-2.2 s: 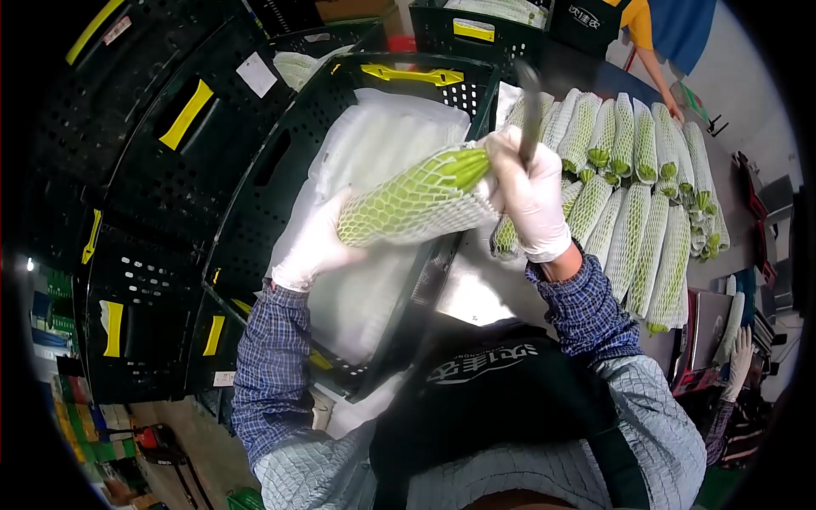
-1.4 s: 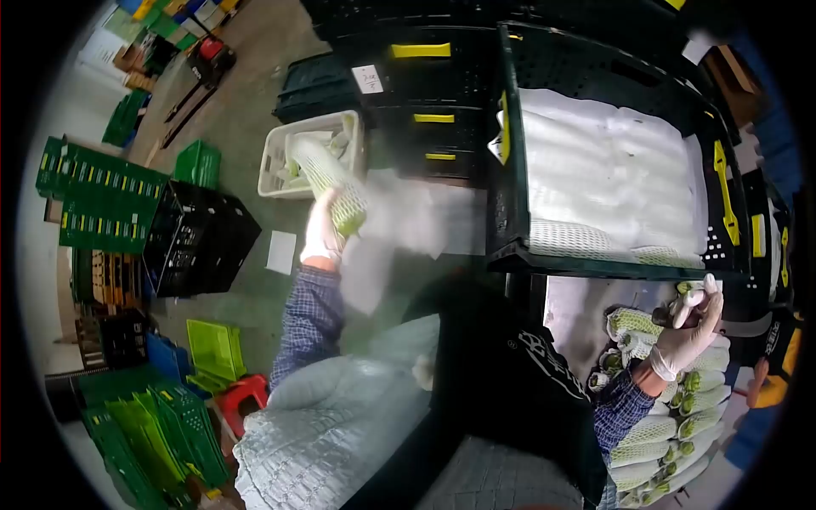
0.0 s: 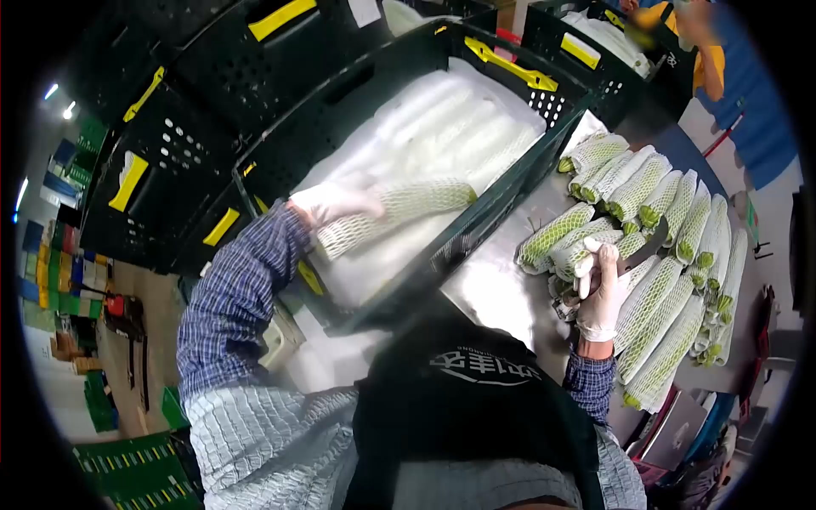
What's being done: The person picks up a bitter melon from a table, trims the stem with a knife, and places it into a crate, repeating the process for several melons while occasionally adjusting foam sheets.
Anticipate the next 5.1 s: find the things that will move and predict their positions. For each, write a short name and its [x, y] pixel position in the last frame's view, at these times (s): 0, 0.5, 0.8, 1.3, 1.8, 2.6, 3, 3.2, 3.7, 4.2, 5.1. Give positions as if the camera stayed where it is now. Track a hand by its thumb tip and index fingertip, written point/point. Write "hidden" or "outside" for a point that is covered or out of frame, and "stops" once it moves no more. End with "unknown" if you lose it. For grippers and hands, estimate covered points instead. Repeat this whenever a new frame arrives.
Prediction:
curved knife: [627, 261] [621, 173] [620, 80] [594, 80] [465, 131] [515, 125] [529, 125] [519, 121] [516, 122] [514, 116] [532, 120]
green melon in foam net: [395, 214] [427, 94] [433, 121] [418, 125] [220, 334] hidden hidden hidden hidden hidden hidden
white foam sheet: [421, 172] [421, 172] [421, 172] [421, 172] [421, 172] [421, 172] [421, 172] [421, 172] [421, 163] [421, 170] [294, 50]
left hand: [381, 214]/[391, 193] [409, 166]/[427, 112] [376, 192]/[436, 146] [348, 208]/[411, 130] [218, 345]/[226, 322] [215, 211]/[218, 196] [416, 207]/[417, 146] [419, 201]/[419, 156] [409, 181]/[405, 176] [404, 163]/[401, 156] [103, 134]/[113, 111]
right hand: [610, 247]/[590, 242] [574, 142]/[572, 115] [554, 56]/[560, 28] [530, 59]/[514, 36] [435, 116]/[416, 109] [500, 104]/[475, 99] [500, 110]/[480, 105] [491, 111]/[468, 110] [488, 111]/[466, 111] [484, 110]/[463, 111] [498, 111]/[475, 112]

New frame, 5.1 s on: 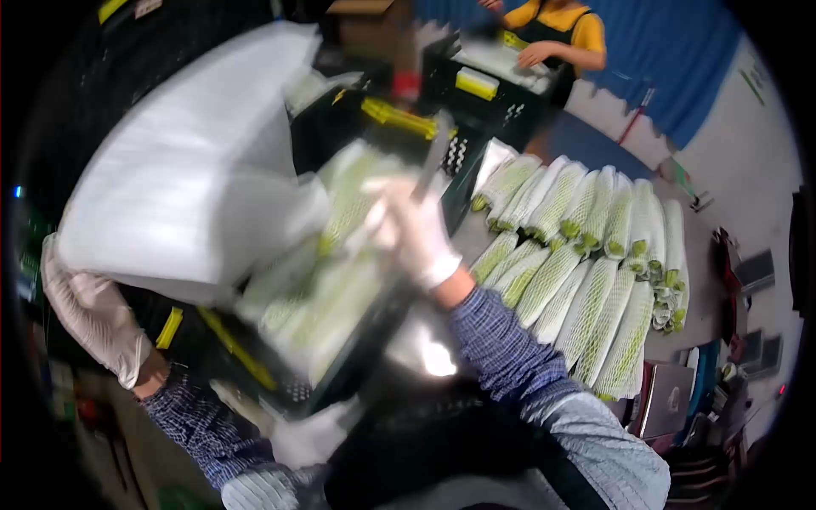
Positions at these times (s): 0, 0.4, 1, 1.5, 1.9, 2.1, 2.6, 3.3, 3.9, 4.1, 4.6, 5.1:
curved knife: [423, 185] [416, 197] [411, 204] [416, 195] [412, 188] [418, 184] [429, 197] [355, 282] [388, 243] [421, 226] [433, 229] [471, 250]
white foam sheet: [191, 178] [188, 392] [263, 425] stops
green melon in foam net: hidden [262, 279] [262, 279] [271, 255] [275, 261] [261, 255] [285, 152] [331, 187] [262, 193] [327, 211] [342, 241] [345, 237]
left hand: [54, 265]/[56, 237] [247, 438]/[238, 433] [154, 370]/[148, 362] [275, 290]/[272, 267] [276, 292]/[275, 290] [247, 266]/[243, 253] [315, 232]/[304, 184] [341, 255]/[326, 210] [290, 259]/[307, 216] [320, 237]/[294, 199] [288, 236]/[285, 203] [293, 237]/[293, 204]
right hand: [389, 185]/[369, 190] [395, 183]/[369, 182] [395, 185]/[370, 185] [394, 182]/[368, 183] [388, 182]/[365, 179] [390, 179]/[367, 179] [393, 188]/[374, 178] [363, 228]/[359, 211] [341, 257]/[344, 256] [387, 225]/[380, 229] [405, 231]/[390, 228] [424, 233]/[418, 224]

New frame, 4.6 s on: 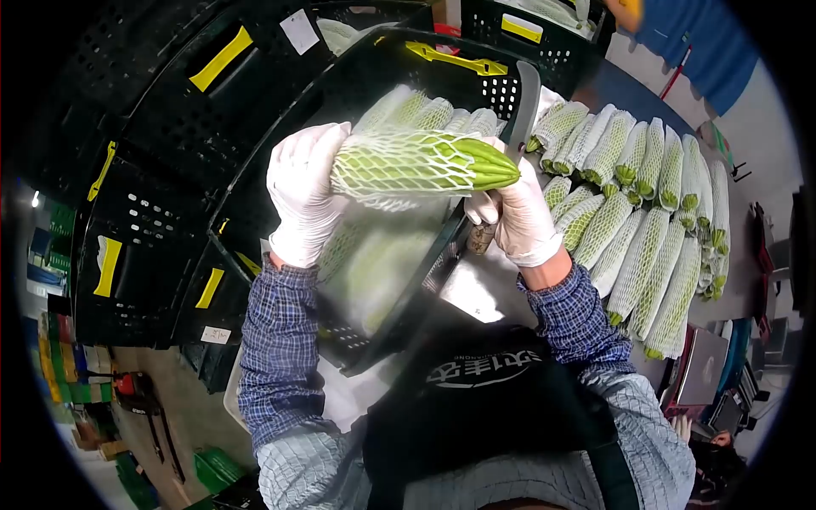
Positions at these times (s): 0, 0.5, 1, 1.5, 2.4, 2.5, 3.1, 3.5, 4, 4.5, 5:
curved knife: [514, 153] [555, 176] [563, 173] [555, 170] [552, 179] [551, 178] [549, 177] [527, 197] [523, 176] [563, 193] [594, 193]
green melon in foam net: [414, 166] [416, 163] [425, 168] [420, 168] [425, 173] [424, 172] [424, 174] [171, 401] [294, 419] hidden hidden
green melon in foam net: [348, 232] [348, 232] [348, 232] [348, 232] [348, 232] [348, 232] [348, 232] [348, 232] [348, 232] [348, 232] [361, 222]
left hand: [349, 167]/[348, 128] [352, 170]/[355, 131] [367, 176]/[367, 142] [360, 178]/[366, 140] [363, 178]/[369, 146] [364, 179]/[370, 148] [358, 180]/[363, 145] [173, 375]/[170, 365] [284, 418]/[290, 413] [186, 316]/[178, 300] [352, 249]/[340, 228]
right hand: [485, 155]/[467, 152] [508, 156]/[499, 148] [526, 153]/[508, 148] [509, 161]/[506, 159] [517, 172]/[506, 157] [516, 173]/[506, 159] [515, 177]/[503, 165] [506, 169]/[488, 169] [490, 178]/[470, 171] [533, 188]/[508, 181] [575, 182]/[554, 177]

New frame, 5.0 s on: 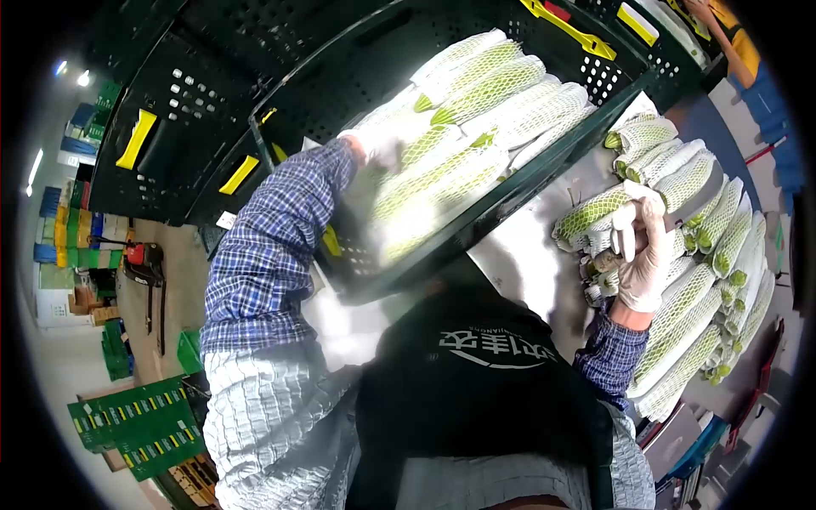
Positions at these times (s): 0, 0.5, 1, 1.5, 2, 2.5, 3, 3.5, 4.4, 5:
curved knife: [666, 221] [670, 233] [682, 167] [602, 93] [463, 143] [435, 175] [491, 92] [464, 78] [567, 43] [592, 51]
green melon in foam net: [414, 150] [404, 137] [421, 1] [462, 61] [427, 22] [393, 32] [233, 266] [236, 315] hidden hidden
green melon in foam net: [491, 91] [491, 91] [491, 91] [491, 91] [491, 91] [491, 91] [491, 91] [491, 91] [489, 91] [472, 60]
left hand: [396, 176]/[390, 151] [392, 160]/[388, 147] [438, 93]/[417, 25] [450, 138]/[446, 63] [453, 155]/[469, 59] [425, 135]/[446, 55] [223, 267]/[232, 248] [230, 302]/[236, 299] [453, 125]/[443, 104] [441, 70]/[443, 76]
right hand: [651, 200]/[632, 183] [654, 215]/[639, 199] [634, 143]/[614, 127] [533, 88]/[545, 44] [476, 141]/[469, 113] [448, 174]/[446, 153] [454, 81]/[439, 58] [450, 73]/[437, 56] [528, 31]/[514, 30] [554, 32]/[539, 25]

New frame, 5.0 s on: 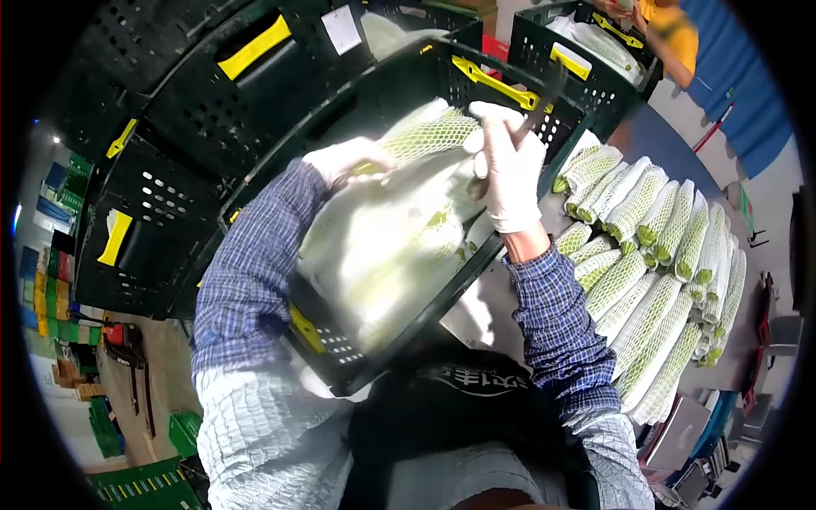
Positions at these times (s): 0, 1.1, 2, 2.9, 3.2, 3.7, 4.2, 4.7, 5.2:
curved knife: [525, 127] [506, 187] [559, 108] [410, 231] [533, 177] [467, 220] [436, 240] [352, 282] [460, 259]
green melon in foam net: [418, 140] [334, 127] [349, 186] [341, 170] [315, 185] [359, 138] [387, 142] [293, 111] [299, 152]
left hand: [390, 163]/[392, 167] [220, 149]/[301, 95] [288, 168]/[330, 149] [273, 167]/[321, 143] [277, 173]/[307, 146] [391, 238]/[343, 158] [372, 223]/[311, 178] [254, 174]/[280, 151] [305, 211]/[230, 194]
right hand: [488, 118]/[475, 111] [400, 213]/[434, 105] [550, 112]/[560, 73] [358, 236]/[387, 149] [477, 182]/[476, 145] [400, 220]/[421, 106] [405, 237]/[404, 230] [335, 272]/[330, 275] [394, 254]/[388, 234]

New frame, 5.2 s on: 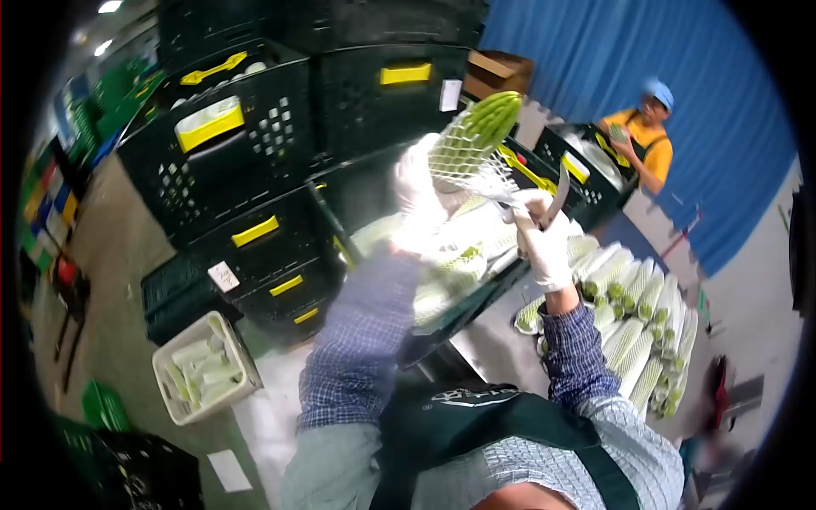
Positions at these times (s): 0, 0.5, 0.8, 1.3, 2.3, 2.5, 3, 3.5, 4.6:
curved knife: [551, 214] [590, 229] [593, 235] [583, 183] [661, 416] [659, 408] [656, 386] [650, 362] [585, 293]
green melon in foam net: [472, 144] [534, 204] [536, 207] [543, 191] [686, 383] [681, 396] [656, 394] [679, 354] hidden
left hand: [467, 175]/[440, 139] [488, 198]/[495, 163] [491, 200]/[497, 165] [558, 123]/[555, 133] [665, 198]/[666, 170] [666, 205]/[666, 182] [672, 220]/[670, 203] [676, 188]/[676, 165] [465, 211]/[454, 197]
right hand: [515, 209]/[514, 199] [564, 220]/[560, 212] [570, 223]/[563, 212] [577, 238]/[554, 195] [687, 386]/[681, 386] [681, 390]/[684, 404] [666, 390]/[655, 405] [638, 369]/[645, 352] [579, 307]/[576, 290]

